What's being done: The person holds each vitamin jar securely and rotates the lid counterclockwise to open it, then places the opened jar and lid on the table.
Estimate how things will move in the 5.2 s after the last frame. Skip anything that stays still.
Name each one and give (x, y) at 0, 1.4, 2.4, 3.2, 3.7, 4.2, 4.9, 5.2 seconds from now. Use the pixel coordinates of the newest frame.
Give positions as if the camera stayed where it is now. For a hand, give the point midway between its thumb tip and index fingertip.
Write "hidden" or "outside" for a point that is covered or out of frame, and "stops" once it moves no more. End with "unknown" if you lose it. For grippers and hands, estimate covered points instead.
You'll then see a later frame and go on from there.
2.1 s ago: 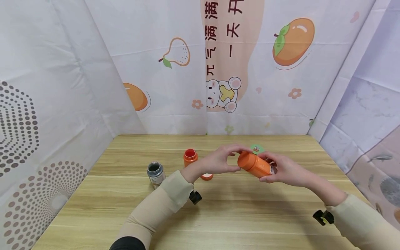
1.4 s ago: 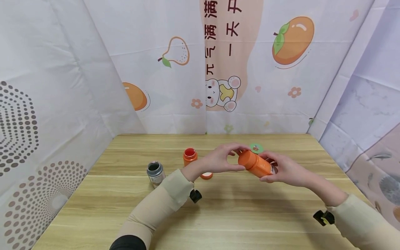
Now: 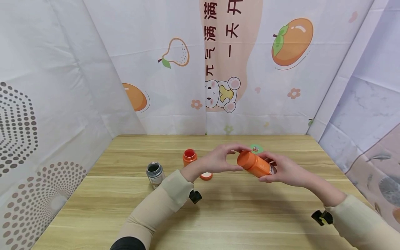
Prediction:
orange vitamin jar: (260, 167) (261, 167) (261, 167) (267, 165) (273, 162) (280, 165) (282, 167) (283, 169)
orange jar lid: (245, 160) (246, 159) (246, 158) (245, 157) (247, 165) (250, 172) (254, 179) (255, 183)
left hand: (248, 162) (248, 160) (248, 160) (246, 159) (249, 167) (252, 174) (258, 183) (258, 187)
right hand: (256, 171) (257, 170) (258, 171) (267, 170) (273, 167) (279, 167) (283, 168) (283, 172)

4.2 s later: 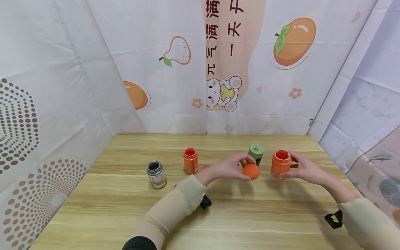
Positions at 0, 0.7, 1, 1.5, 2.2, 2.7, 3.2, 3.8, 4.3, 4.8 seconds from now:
orange jar lid: (251, 172) (255, 179) (256, 183) stops
left hand: (253, 174) (258, 182) (258, 187) (257, 187) (257, 186) (257, 182) (250, 173) (236, 166) (230, 165) (229, 167)
right hand: (280, 167) (284, 168) (284, 171) (283, 173) (285, 171) (289, 168) (287, 159) (267, 151) (256, 145) (252, 148)

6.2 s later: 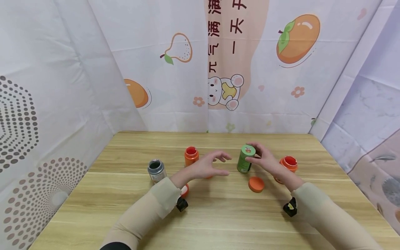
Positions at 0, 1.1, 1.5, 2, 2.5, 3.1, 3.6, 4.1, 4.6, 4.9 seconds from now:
green jar with black label: (245, 162) (246, 161) (252, 155) (263, 156) (264, 159) (257, 163) (254, 165) (252, 163) stops
green jar lid: (248, 151) (249, 148) (252, 142) (256, 143) (254, 150) (243, 157) (241, 159) (239, 157) stops
left hand: (229, 167) (232, 149) (237, 143) (247, 142) (249, 152) (243, 156) (242, 160) (239, 159) stops
right hand: (247, 152) (246, 156) (251, 152) (259, 153) (260, 161) (252, 165) (249, 166) (247, 165) stops

